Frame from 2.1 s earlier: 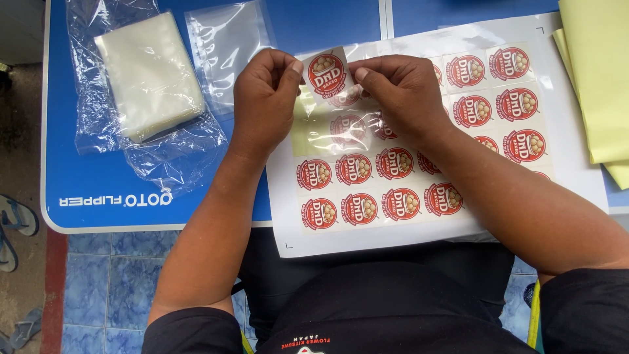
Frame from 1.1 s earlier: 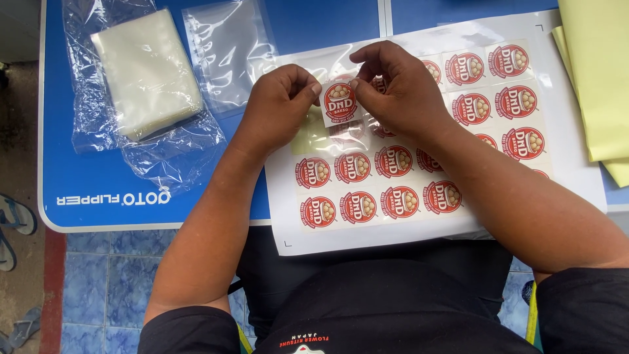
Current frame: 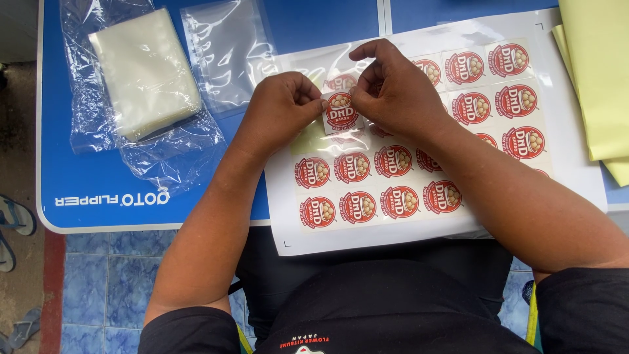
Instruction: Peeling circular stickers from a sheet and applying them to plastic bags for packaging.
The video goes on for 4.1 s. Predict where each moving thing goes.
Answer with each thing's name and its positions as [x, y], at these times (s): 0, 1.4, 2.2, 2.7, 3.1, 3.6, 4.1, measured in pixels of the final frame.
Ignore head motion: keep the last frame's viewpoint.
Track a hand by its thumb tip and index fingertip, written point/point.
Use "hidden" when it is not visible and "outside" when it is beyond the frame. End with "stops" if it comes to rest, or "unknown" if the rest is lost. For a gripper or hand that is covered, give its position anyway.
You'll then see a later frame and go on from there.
red DnD logo sticker: [340, 111] [315, 81] [335, 94] [338, 97] [342, 103] [343, 108] [343, 109]
left hand: [328, 103]/[319, 106] [294, 74]/[289, 77] [310, 85]/[311, 90] [316, 88]/[316, 93] [319, 95]/[319, 100] [330, 105]/[319, 105] [330, 105]/[319, 106]
right hand: [360, 95]/[355, 62] [338, 118]/[344, 98] [357, 80]/[356, 67] [361, 86]/[360, 69] [366, 95]/[364, 69] [363, 102]/[363, 72] [359, 103]/[362, 72]

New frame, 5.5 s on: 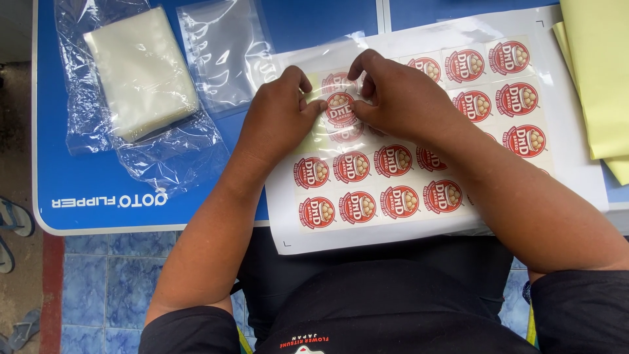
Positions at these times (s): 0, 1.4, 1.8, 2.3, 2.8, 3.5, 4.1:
red DnD logo sticker: [340, 110] [341, 109] [342, 110] [342, 110] [343, 112] [338, 105] [335, 93]
clear plastic bag: [332, 98] [333, 97] [333, 97] [333, 97] [337, 100] [332, 90] [330, 76]
left hand: [323, 104]/[305, 97] [330, 129]/[324, 102] [327, 127]/[311, 111] [322, 99]/[307, 75] [325, 99]/[303, 65] [290, 64]/[287, 39] [313, 71]/[310, 83]
right hand: [357, 108]/[356, 82] [350, 116]/[359, 91] [359, 109]/[359, 90] [358, 110]/[354, 72] [359, 112]/[353, 100] [359, 95]/[368, 54] [360, 67]/[363, 61]

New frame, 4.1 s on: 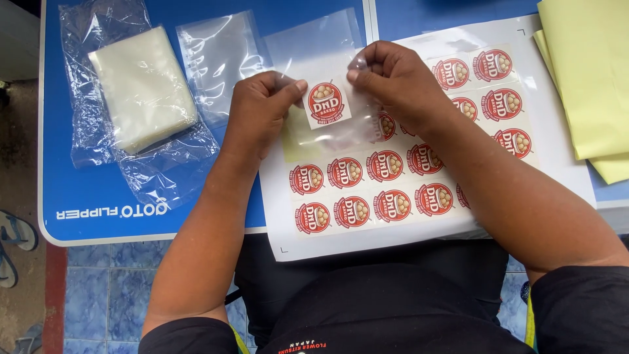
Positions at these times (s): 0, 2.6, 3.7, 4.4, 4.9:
clear plastic bag: [222, 67] [230, 73] [265, 79] stops
left hand: [304, 83]/[302, 94] [288, 99]/[255, 70] [304, 130]/[293, 94] [299, 162]/[303, 150] [295, 176]/[298, 160]
right hand: [348, 78]/[352, 72] [399, 26]/[413, 17] [329, 194]/[312, 146] [320, 186]/[315, 149] [329, 162]/[320, 144]

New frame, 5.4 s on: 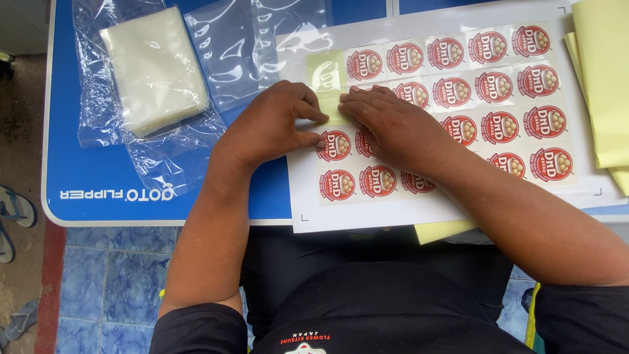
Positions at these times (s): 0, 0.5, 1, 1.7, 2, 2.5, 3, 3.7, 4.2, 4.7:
left hand: [322, 142]/[326, 123] [331, 153]/[335, 106] [335, 156]/[339, 120] [334, 140]/[340, 121] [328, 136]/[334, 119] [327, 134]/[330, 121] [324, 129]/[327, 123] [328, 145]/[336, 119] [327, 141]/[327, 128] [335, 175]/[324, 125]
right hand: [362, 127]/[345, 113] [339, 178]/[341, 106] [344, 159]/[348, 114] [346, 158]/[355, 124] [348, 152]/[354, 124] [347, 153]/[355, 127] [351, 151]/[356, 123] [348, 183]/[351, 126] [346, 185]/[347, 127] [343, 185]/[344, 120]

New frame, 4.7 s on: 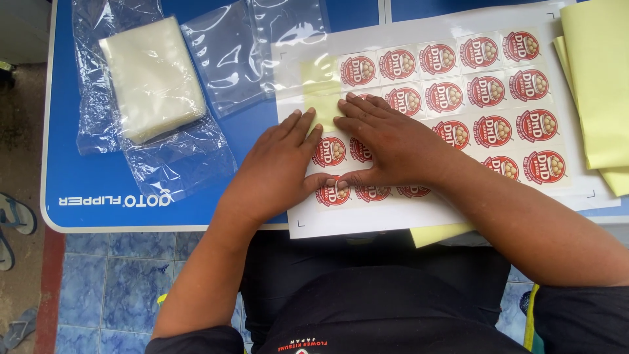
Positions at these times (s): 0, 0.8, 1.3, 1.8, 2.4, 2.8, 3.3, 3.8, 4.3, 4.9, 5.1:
left hand: [330, 180]/[319, 131] [320, 175]/[317, 135] [315, 178]/[327, 152] [314, 174]/[324, 158] [314, 175]/[326, 164] [313, 172]/[324, 165] [314, 165]/[321, 164] [313, 173]/[319, 166] [315, 171]/[319, 168] [309, 176]/[317, 165] [310, 172]/[318, 167]
right hand: [339, 190]/[338, 125] [342, 180]/[338, 127] [344, 177]/[337, 130] [342, 172]/[334, 148] [345, 174]/[334, 148] [344, 174]/[335, 149] [335, 173]/[331, 149] [335, 169]/[331, 160] stops

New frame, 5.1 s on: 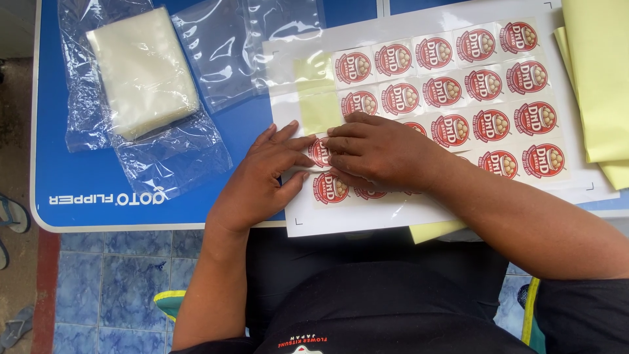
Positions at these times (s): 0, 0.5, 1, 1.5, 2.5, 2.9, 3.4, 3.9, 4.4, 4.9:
red DnD logo sticker: [322, 151] [323, 153] [323, 153] [321, 142] [327, 127] [324, 133] [332, 125] [333, 129] stops
left hand: [307, 174]/[315, 168] [309, 170]/[313, 170] [312, 171]/[315, 168] [300, 145]/[302, 146] [334, 151]/[337, 148] [349, 164]/[350, 156] [310, 151]/[302, 135] [306, 148]/[310, 140] [304, 148]/[311, 147] [303, 150]/[310, 149]
right hand: [336, 170]/[331, 162] [334, 171]/[332, 163] [332, 173]/[329, 158] [337, 176]/[323, 122] [343, 139]/[338, 139] [348, 136]/[348, 141] [359, 123]/[358, 129] [361, 125]/[359, 132] [359, 130]/[357, 134] [358, 132]/[355, 135]

